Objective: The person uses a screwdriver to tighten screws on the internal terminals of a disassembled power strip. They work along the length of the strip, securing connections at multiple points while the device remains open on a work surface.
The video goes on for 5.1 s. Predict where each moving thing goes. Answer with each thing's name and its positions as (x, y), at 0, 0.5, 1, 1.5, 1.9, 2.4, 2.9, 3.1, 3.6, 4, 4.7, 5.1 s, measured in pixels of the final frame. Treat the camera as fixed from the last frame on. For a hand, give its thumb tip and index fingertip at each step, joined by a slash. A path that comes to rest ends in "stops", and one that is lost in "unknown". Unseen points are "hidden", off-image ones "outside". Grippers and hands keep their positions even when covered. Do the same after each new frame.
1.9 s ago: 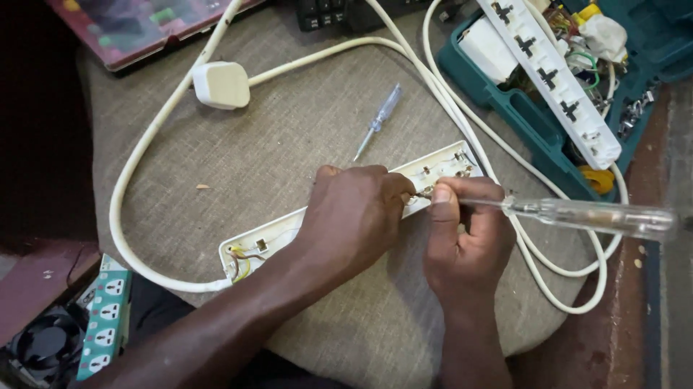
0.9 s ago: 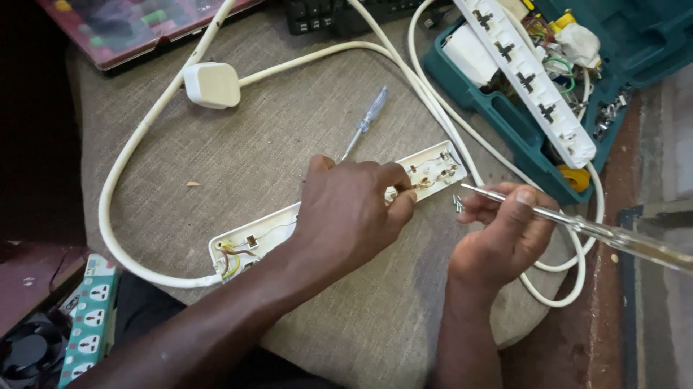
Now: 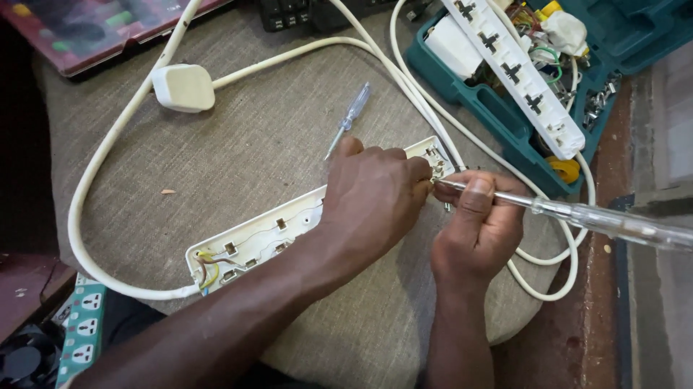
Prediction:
large clear-handled screwdriver: (568, 213) (555, 216) (571, 224) (556, 204) (547, 196) (544, 200) (565, 209) (599, 246) (582, 253) (516, 275) (529, 286) (515, 285)
open white power strip base with cord: (319, 216) (318, 217) (317, 217) (314, 217) (306, 216) (307, 218) (311, 219) (318, 221) (318, 221) (315, 223) (339, 225) (337, 227)
left hand: (430, 182)/(421, 182) (425, 181)/(424, 180) (414, 187)/(421, 182) (413, 180)/(418, 190) (410, 172)/(414, 186) (412, 176)/(413, 189) (404, 184)/(411, 182) (375, 194)/(391, 150) (229, 315)/(207, 246) (225, 308)/(189, 231) (223, 313)/(169, 213) (223, 313)/(172, 216)
right hand: (488, 178)/(465, 177) (474, 170)/(460, 173) (486, 181)/(467, 181) (464, 170)/(453, 171) (455, 165)/(443, 173) (458, 172)/(449, 173) (488, 181)/(468, 179) (547, 206)/(525, 203) (547, 207)/(538, 191) (522, 211)/(531, 192) (516, 222)/(540, 181) (513, 238)/(492, 180)

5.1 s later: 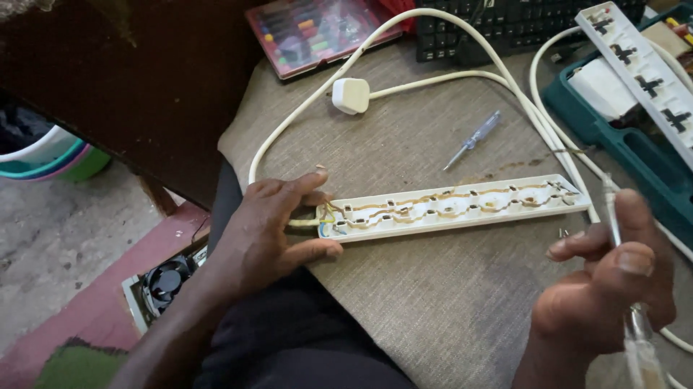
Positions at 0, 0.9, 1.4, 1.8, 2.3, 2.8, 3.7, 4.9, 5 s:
large clear-handled screwdriver: (633, 308) (561, 190) (547, 250) (493, 260) (472, 252) (485, 256) (448, 267) (480, 198) (477, 194)
open white power strip base with cord: (450, 209) (425, 207) (434, 209) (439, 203) (437, 197) (439, 200) (438, 196) (433, 202) (432, 202)
left hand: (339, 256)/(325, 174) (337, 241)/(327, 182) (348, 247)/(337, 184) (348, 242)/(337, 177) (348, 240)/(339, 185) (346, 240)/(339, 190) (346, 240)/(342, 211) (350, 242)/(348, 186) (349, 242)/(348, 192)
right hand: (639, 250)/(623, 202) (543, 252)/(545, 233) (526, 208)/(520, 228) (451, 229)/(458, 207) (419, 231)/(418, 216) (419, 234)/(423, 226) (401, 246)/(402, 242) (420, 215)/(424, 210) (417, 213)/(420, 207)

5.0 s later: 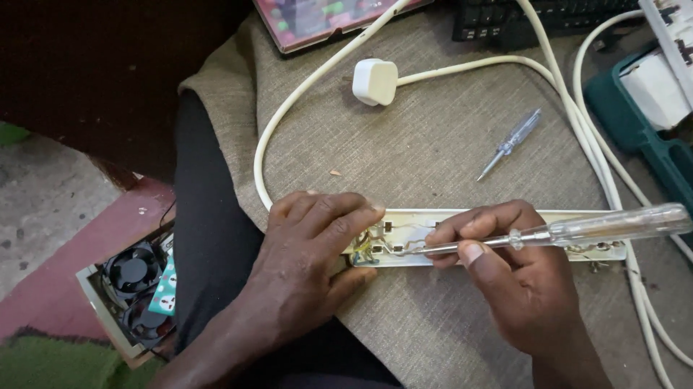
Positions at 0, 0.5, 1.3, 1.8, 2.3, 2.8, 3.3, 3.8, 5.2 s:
large clear-handled screwdriver: (550, 234) (545, 230) (544, 281) (506, 330) (537, 271) (540, 307) (543, 300) (538, 284) (540, 273)
open white power strip base with cord: (487, 237) (484, 235) (486, 230) (491, 231) (496, 234) (498, 237) (502, 239) (494, 232) (491, 232)
left hand: (377, 274)/(379, 216) (375, 272)/(380, 234) (375, 270)/(377, 233) (376, 270)/(378, 232) (377, 271)/(379, 232) (371, 271)/(377, 232) (379, 271)/(378, 221) stops
right hand: (467, 248)/(470, 239) (462, 243)/(467, 236) (449, 267)/(454, 259) (440, 298)/(446, 289) (449, 263)/(451, 256) (438, 276)/(439, 267) (443, 275)/(446, 263) (435, 270)/(451, 259) (442, 261)/(458, 252)

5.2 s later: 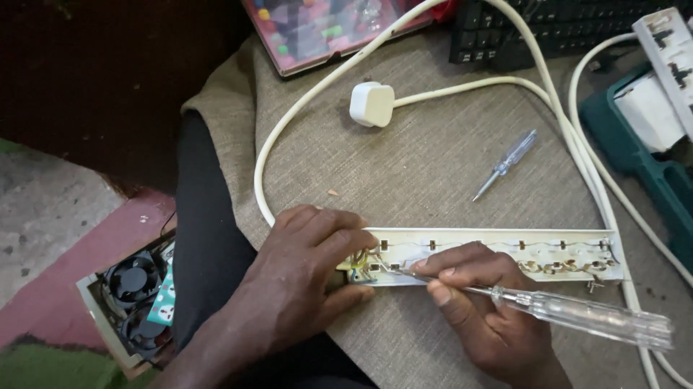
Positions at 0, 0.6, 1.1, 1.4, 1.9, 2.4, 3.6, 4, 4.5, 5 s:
large clear-handled screwdriver: (531, 301) (555, 290) (547, 288) (543, 285) (535, 275) (529, 300) (538, 281) (529, 262) (514, 302) (529, 295)
open white power strip base with cord: (485, 256) (487, 255) (487, 255) (488, 256) (482, 254) (481, 255) (478, 253) (476, 254) (472, 255) (471, 250)
left hand: (370, 294)/(376, 241) (377, 294)/(375, 249) (378, 268)/(376, 247) (377, 255)/(379, 246) (378, 248)/(377, 244) (375, 247)/(375, 244) (373, 253)/(378, 247) (366, 248)/(375, 246) stops
right hand: (436, 286)/(451, 278) (450, 273)/(468, 271) (447, 277)/(465, 272) (442, 278)/(456, 272) (436, 273)/(452, 265) (424, 286)/(431, 278) (435, 274)/(454, 267) (434, 267)/(448, 257) (413, 284)/(423, 275) (436, 281)/(453, 274)

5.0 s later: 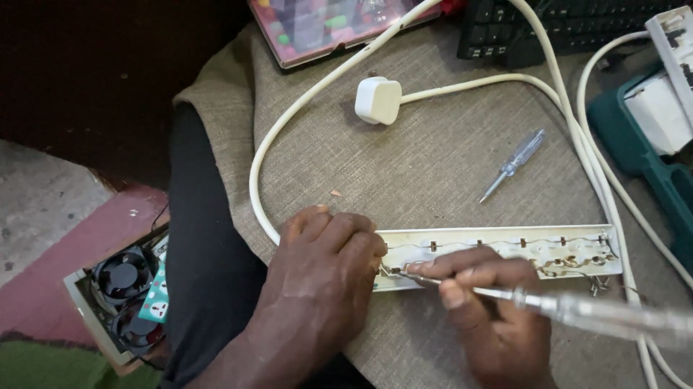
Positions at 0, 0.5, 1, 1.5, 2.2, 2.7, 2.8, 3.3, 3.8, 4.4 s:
large clear-handled screwdriver: (547, 306) (541, 242) (530, 223) (521, 251) (541, 306) (513, 357) (504, 365) (544, 296) (521, 341) (506, 342)
right hand: (447, 288)/(465, 282) (445, 263)/(457, 254) (438, 258)/(429, 266) (428, 279)/(430, 267) (435, 295)/(446, 286) (427, 318)/(431, 317) (423, 323)/(430, 321) (437, 290)/(448, 281) (432, 306)/(443, 301) (422, 306)/(436, 304)

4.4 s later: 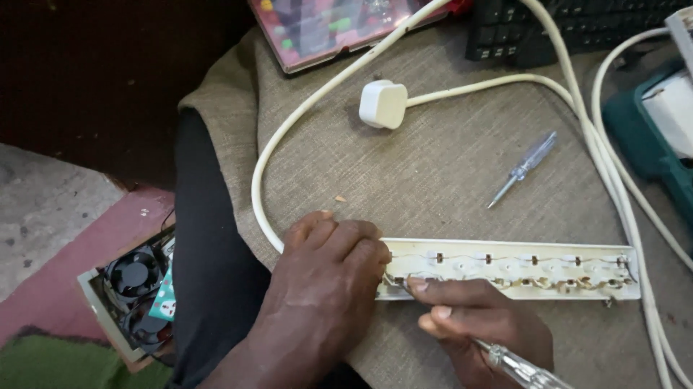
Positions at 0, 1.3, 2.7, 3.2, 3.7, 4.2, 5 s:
large clear-handled screwdriver: (509, 362) (567, 330) (557, 340) (556, 297) (595, 340) (575, 351) (470, 263)
open white power strip base with cord: (495, 270) (492, 276) (490, 286) (492, 283) (502, 268) (504, 260) (485, 258)
left hand: (375, 261)/(381, 259) (375, 261)/(381, 265) (382, 266)/(380, 269) (380, 271)/(382, 268) (403, 278)/(411, 227) (398, 266)/(412, 205) (396, 268)/(400, 215)
right hand: (423, 320)/(436, 319) (452, 306)/(470, 300) (436, 306)/(453, 301) (432, 299)/(448, 289) (513, 316)/(513, 268) (539, 359)/(496, 263) (486, 284)/(470, 250)

